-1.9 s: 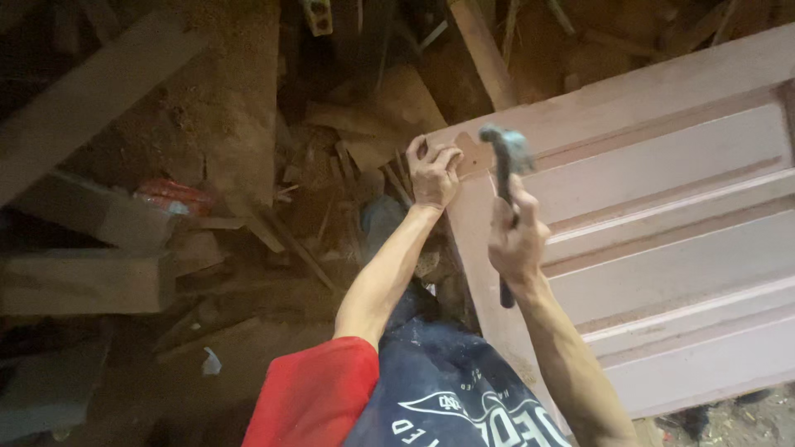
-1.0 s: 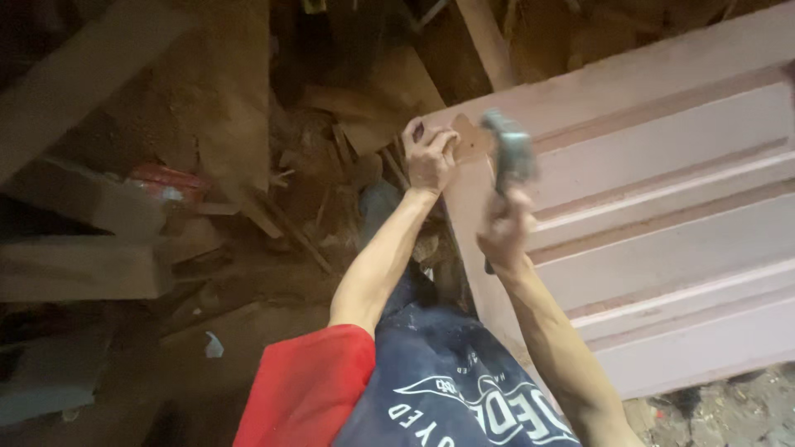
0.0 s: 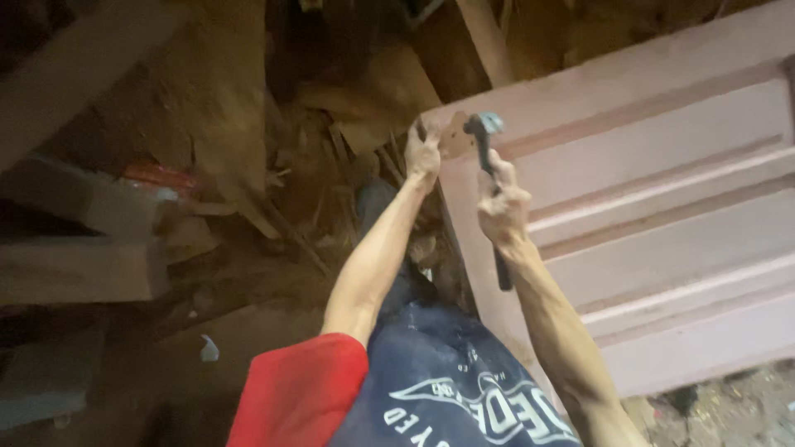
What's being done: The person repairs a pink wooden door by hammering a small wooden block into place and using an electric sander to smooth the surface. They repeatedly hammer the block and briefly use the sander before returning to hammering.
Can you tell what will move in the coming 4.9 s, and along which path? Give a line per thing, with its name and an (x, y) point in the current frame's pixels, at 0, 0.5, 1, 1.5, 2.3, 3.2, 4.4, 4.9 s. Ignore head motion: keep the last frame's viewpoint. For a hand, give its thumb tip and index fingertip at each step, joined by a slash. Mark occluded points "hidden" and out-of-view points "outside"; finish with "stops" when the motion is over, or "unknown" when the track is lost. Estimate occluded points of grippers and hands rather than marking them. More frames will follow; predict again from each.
claw hammer with dark handle: (491, 178) (522, 159) (478, 181) (489, 179) (487, 196) (485, 160) (509, 187) (503, 173)
left hand: (434, 119)/(426, 115) (431, 119)/(437, 118) (431, 119)/(440, 119) (430, 119)/(440, 119) (413, 116)/(429, 117) (429, 125)/(424, 112) (463, 107)/(458, 100) (462, 111)/(460, 107)
right hand: (488, 176)/(497, 156) (509, 169)/(521, 149) (489, 176)/(495, 160) (484, 180)/(496, 159) (481, 196)/(494, 176) (484, 163)/(492, 140) (505, 185)/(514, 166) (497, 183)/(513, 155)

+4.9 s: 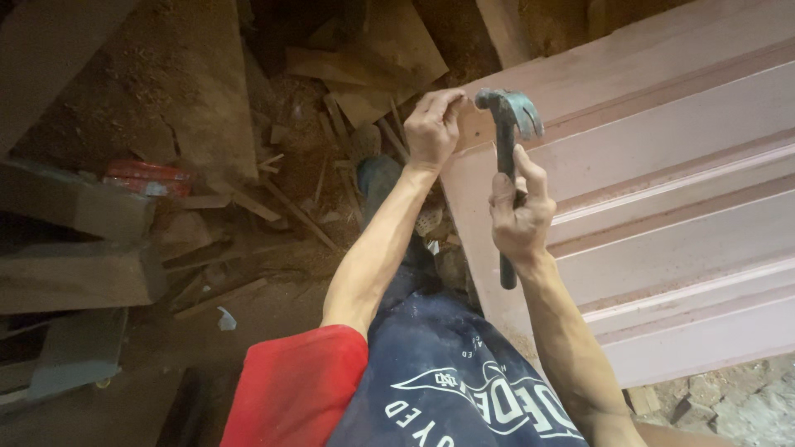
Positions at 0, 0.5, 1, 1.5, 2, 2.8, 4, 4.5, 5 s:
claw hammer with dark handle: (506, 168) (489, 157) (517, 177) (498, 167) (501, 167) (504, 177) (557, 147) (488, 157) (514, 161)
right hand: (500, 178)/(516, 147) (492, 170)/(505, 140) (512, 176)/(523, 154) (492, 170)/(505, 143) (494, 157)/(506, 131) (500, 175)/(511, 152) (526, 173)/(554, 150) (499, 168)/(505, 153) (509, 158)/(520, 135)

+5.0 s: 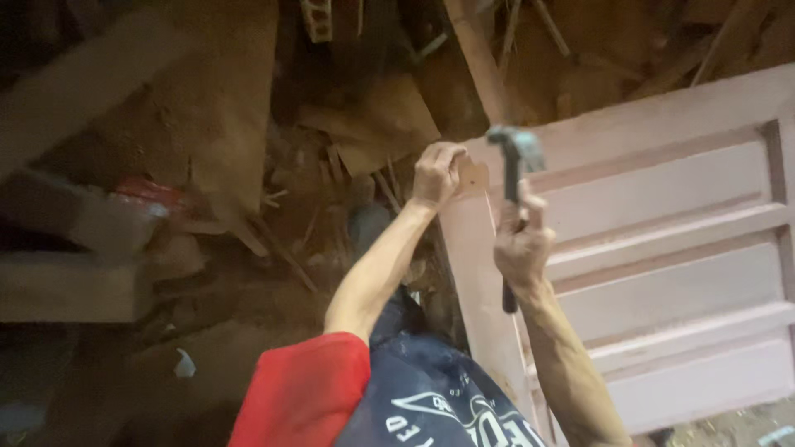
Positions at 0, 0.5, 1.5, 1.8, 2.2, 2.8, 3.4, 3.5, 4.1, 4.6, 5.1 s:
claw hammer with dark handle: (512, 199) (544, 180) (522, 197) (501, 194) (566, 211) (541, 203) (489, 207) (501, 209) (514, 207) (502, 220) (499, 219)
left hand: (460, 145)/(461, 141) (461, 153)/(462, 148) (439, 144)/(441, 135) (442, 145)/(439, 134) (439, 148)/(438, 136) (459, 157)/(459, 150) (460, 158)/(461, 152) (462, 157)/(461, 153) stops
right hand: (507, 196)/(517, 177) (536, 203)/(556, 181) (519, 199)/(529, 183) (491, 199)/(502, 178) (535, 226)/(555, 207) (534, 220)/(554, 199) (485, 206)/(497, 184) (498, 210)/(509, 188) (513, 208)/(526, 190) (497, 212)/(507, 197) (497, 215)/(511, 199)

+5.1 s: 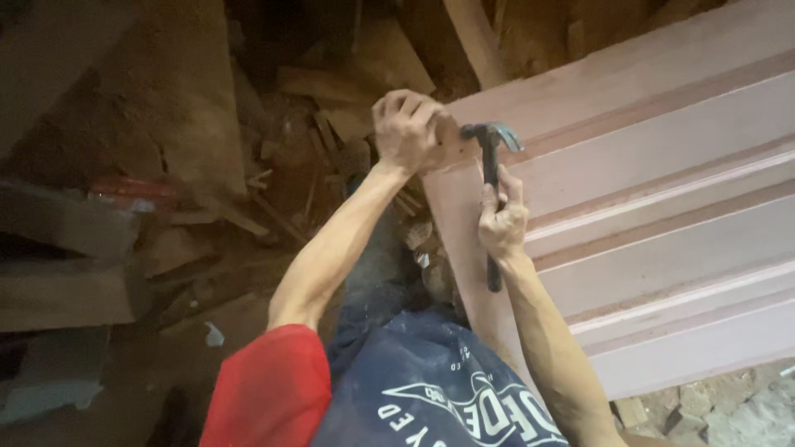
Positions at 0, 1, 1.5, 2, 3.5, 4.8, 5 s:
claw hammer with dark handle: (492, 190) (492, 189) (483, 185) (512, 171) (510, 181) (485, 188) (559, 162)
left hand: (447, 118)/(445, 121) (447, 125)/(447, 119) (446, 124)/(449, 113) (445, 121)/(445, 115) (446, 128)/(441, 122) (428, 116)/(422, 97) (423, 118)/(426, 104)
right hand: (489, 186)/(504, 167) (487, 187)/(501, 167) (480, 184)/(493, 157) (499, 176)/(515, 156) (507, 196)/(530, 169) (487, 178)/(486, 156) (544, 186)/(562, 168)

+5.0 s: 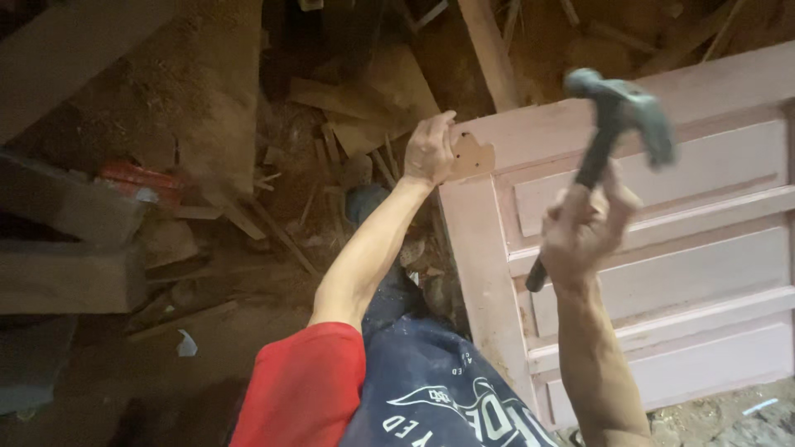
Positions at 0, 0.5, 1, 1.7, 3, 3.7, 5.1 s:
claw hammer with dark handle: (590, 171) (518, 198) (526, 195) (511, 199) (521, 198) (519, 202) (456, 211)
left hand: (449, 126)/(453, 112) (467, 125)/(464, 123) (460, 116)/(461, 119) (461, 120)/(459, 139) (478, 130)/(469, 130) (474, 135)/(468, 134) (406, 96)/(431, 99)
right hand: (574, 192)/(593, 177) (519, 188)/(527, 174) (544, 180)/(546, 169) (518, 182)/(521, 168) (526, 189)/(533, 176) (522, 190)/(530, 177) (470, 223)/(458, 205)

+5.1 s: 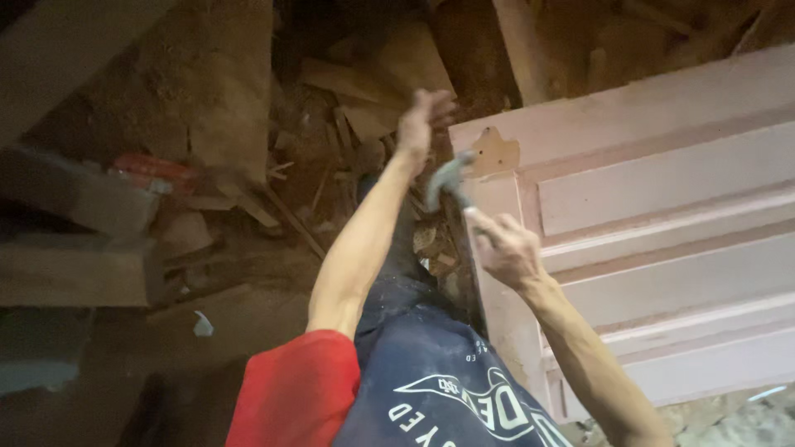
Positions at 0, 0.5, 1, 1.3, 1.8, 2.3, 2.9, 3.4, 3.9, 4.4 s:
claw hammer with dark handle: (470, 214) (467, 206) (521, 197) (543, 218) (562, 306) (668, 274) (668, 274) (668, 274) (668, 274) hidden
left hand: (421, 90)/(448, 92) (397, 111)/(417, 108) (438, 131)/(429, 120) (496, 113)/(475, 107) (399, 138)/(381, 146) (441, 329)/(422, 334) (474, 400)/(459, 396) (550, 446)/outside outside outside
right hand: (484, 226)/(472, 207) (482, 223)/(468, 202) (510, 198)/(525, 171) (530, 213)/(548, 192) (520, 285)/(532, 276) (480, 376)/(483, 375) outside outside outside outside

